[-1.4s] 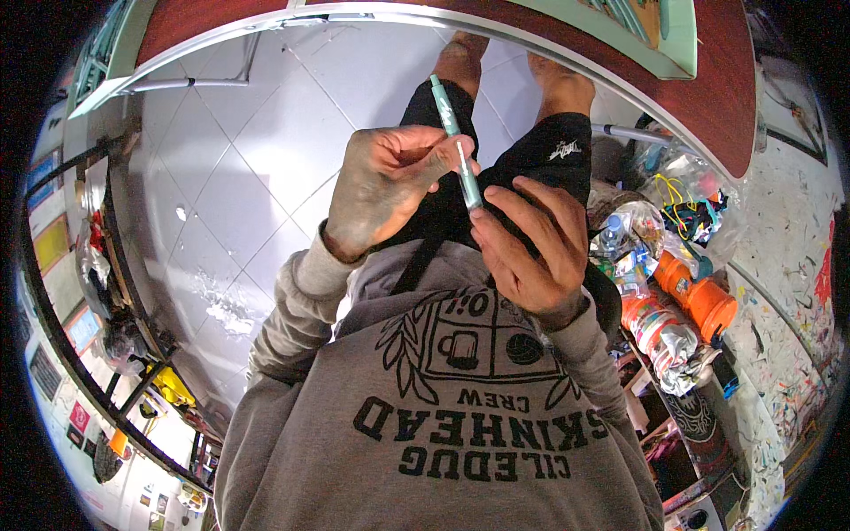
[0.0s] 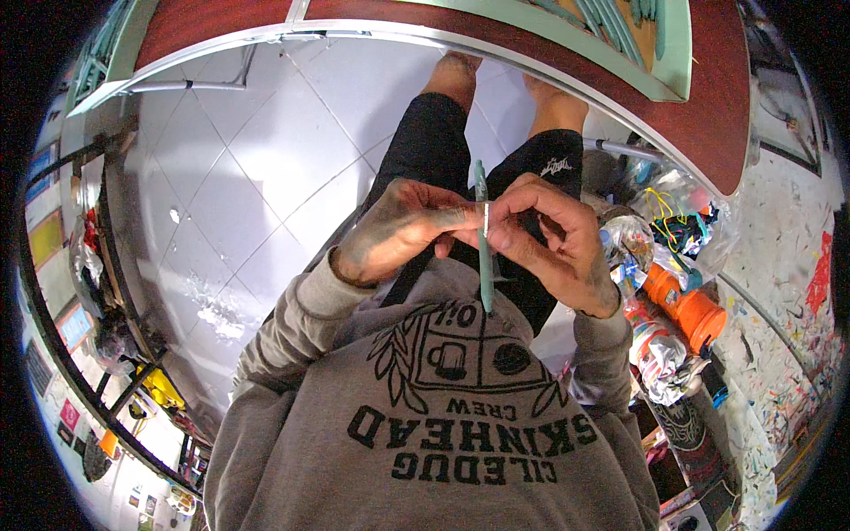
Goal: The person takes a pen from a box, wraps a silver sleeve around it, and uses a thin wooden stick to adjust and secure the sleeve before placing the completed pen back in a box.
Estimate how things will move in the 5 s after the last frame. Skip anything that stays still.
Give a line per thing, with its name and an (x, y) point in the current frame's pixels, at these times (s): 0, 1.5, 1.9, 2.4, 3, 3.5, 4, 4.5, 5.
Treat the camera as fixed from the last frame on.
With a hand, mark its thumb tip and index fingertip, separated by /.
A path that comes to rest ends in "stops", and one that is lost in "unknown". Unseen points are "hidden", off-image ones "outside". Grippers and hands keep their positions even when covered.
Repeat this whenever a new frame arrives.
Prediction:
teal pen with white logo: (483, 236) (484, 224) (485, 219) (485, 219) (491, 218) (500, 219) (481, 227) (483, 225) (483, 215)
clear label strip with white lettering: (485, 220) (489, 213) (489, 209) (491, 208) (493, 218) (514, 211) (487, 216) (493, 222) (493, 225)
left hand: (483, 214)/(481, 225) (494, 200)/(493, 213) (492, 196)/(494, 209) (491, 199)/(491, 209) (493, 203)/(491, 212) (501, 202)/(504, 217) (495, 209)/(489, 216) (495, 206)/(489, 214) (492, 198)/(491, 201)
right hand: (495, 234)/(495, 220) (518, 297)/(513, 281) (510, 299)/(507, 286) (523, 297)/(538, 257) (501, 248)/(502, 224) (512, 221)/(517, 214) (508, 310)/(521, 256) (510, 309)/(512, 296) (506, 320)/(509, 308)

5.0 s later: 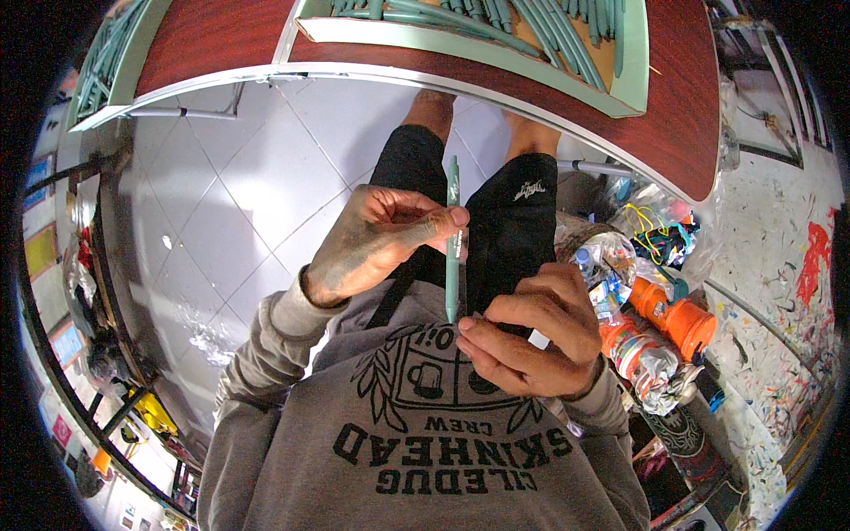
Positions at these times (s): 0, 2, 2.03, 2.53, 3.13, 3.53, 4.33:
teal pen with white logo: (453, 242) (452, 224) (452, 224) (461, 234) (453, 233) (447, 226) (446, 224)
clear label strip with white lettering: (461, 250) (474, 242) (474, 242) (470, 229) (470, 224) (457, 240) (454, 254)
left hand: (460, 225)/(461, 228) (457, 208)/(460, 212) (457, 209)/(459, 212) (459, 225)/(467, 223) (464, 215)/(463, 225) (454, 198)/(457, 217) (453, 196)/(455, 216)
right hand: (478, 338)/(476, 325) (464, 267)/(481, 230) (465, 263)/(480, 232) (481, 231)/(483, 225) (454, 350)/(489, 261) (467, 336)/(469, 320) (466, 343)/(463, 330)

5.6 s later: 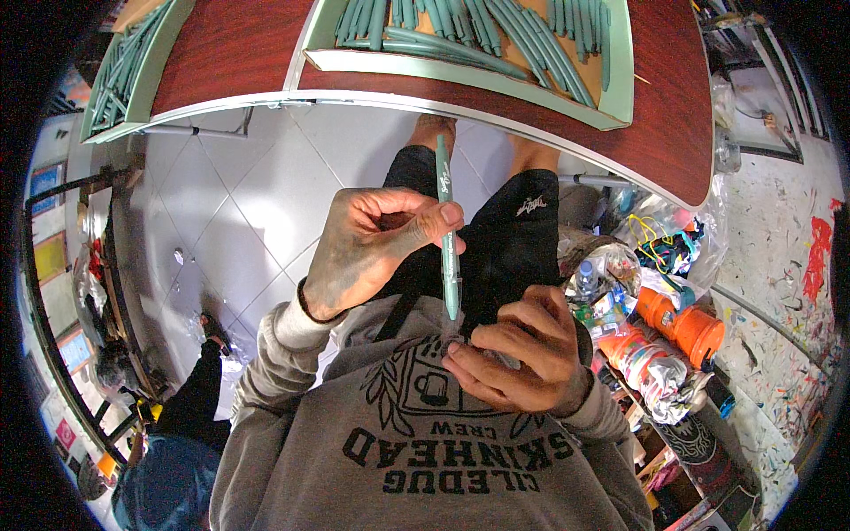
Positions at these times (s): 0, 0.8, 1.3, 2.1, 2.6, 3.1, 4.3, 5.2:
teal pen with white logo: (448, 231) (444, 204) (443, 204) (444, 195) (443, 205) (427, 196) (428, 185) (440, 242)
left hand: (451, 215)/(456, 229) (452, 215)/(454, 212) (450, 226)/(452, 212) (446, 206)/(453, 203) (453, 201)/(461, 214) (426, 186)/(444, 191) (396, 134)/(441, 201) (444, 208)/(447, 203)
right hand: (464, 369)/(466, 356) (455, 301)/(497, 268) (462, 279)/(481, 266) (479, 247)/(476, 242) (449, 272)/(441, 271) (446, 273)/(428, 286) (437, 287)/(423, 298) (455, 317)/(460, 249)

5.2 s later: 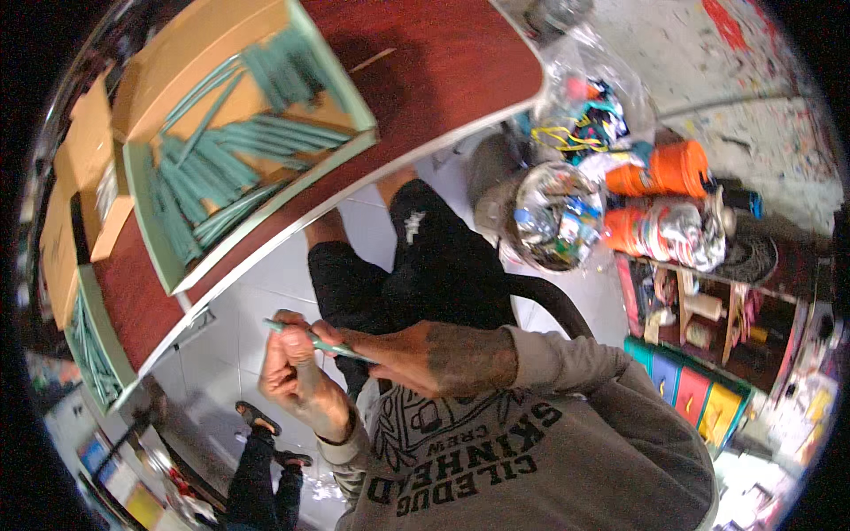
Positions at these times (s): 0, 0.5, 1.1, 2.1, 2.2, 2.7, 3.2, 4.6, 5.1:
teal pen with white logo: (323, 345) (413, 302) (426, 331) (437, 332) (429, 324) (423, 321) (425, 320) (442, 333) (442, 333)
left hand: (298, 330)/(309, 316) (398, 266)/(410, 275) (407, 294)/(424, 302) (407, 304)/(421, 297) (404, 307)/(417, 299) (407, 309)/(418, 303) (410, 311)/(418, 306) (417, 307)/(423, 307) (416, 306)/(420, 303)
right hand: (385, 378)/(341, 338) (557, 235)/(568, 207) (423, 326)/(426, 326) (426, 315)/(426, 302) (423, 316)/(423, 304) (422, 316)/(422, 309) (424, 313)/(424, 306) (425, 312)/(427, 308) (426, 307)/(425, 300)

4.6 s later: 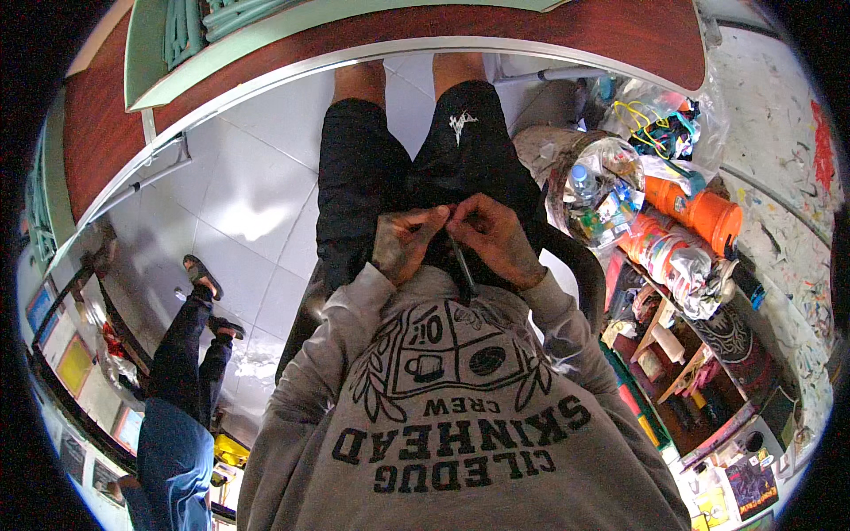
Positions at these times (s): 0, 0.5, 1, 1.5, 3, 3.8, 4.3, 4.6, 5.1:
teal pen with white logo: (460, 258) (461, 258) (464, 263) (456, 257) (449, 239) hidden hidden hidden hidden
left hand: (444, 216)/(446, 218) (442, 215)/(444, 212) (442, 216)/(444, 215) (448, 205)/(452, 219) (422, 191)/(439, 197) unknown
right hand: (452, 226)/(455, 222) (458, 222)/(459, 213) (456, 229)/(456, 213) (462, 266)/(463, 252) (628, 236)/(629, 239) (613, 194)/(619, 195) (627, 199)/(642, 190) (464, 215)/(487, 160) (468, 213)/(467, 154)

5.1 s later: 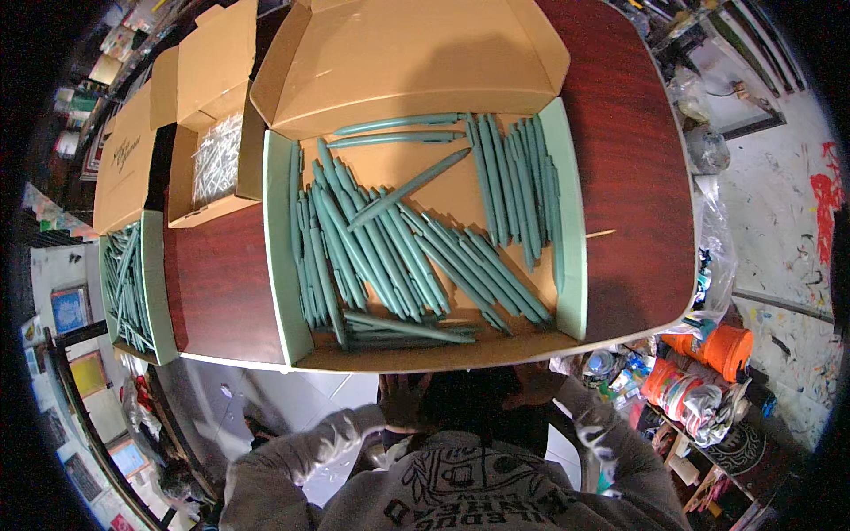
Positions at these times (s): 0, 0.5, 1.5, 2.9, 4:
plain teal pen: (410, 187) (410, 187) (410, 187) (362, 111) hidden
left hand: (439, 419)/(424, 370) (450, 402)/(427, 359) (416, 398)/(413, 364) (182, 137)/(194, 147) outside
right hand: (504, 398)/(508, 352) (479, 387)/(485, 342) (535, 358)/(544, 322) (374, 167)/(358, 136) outside

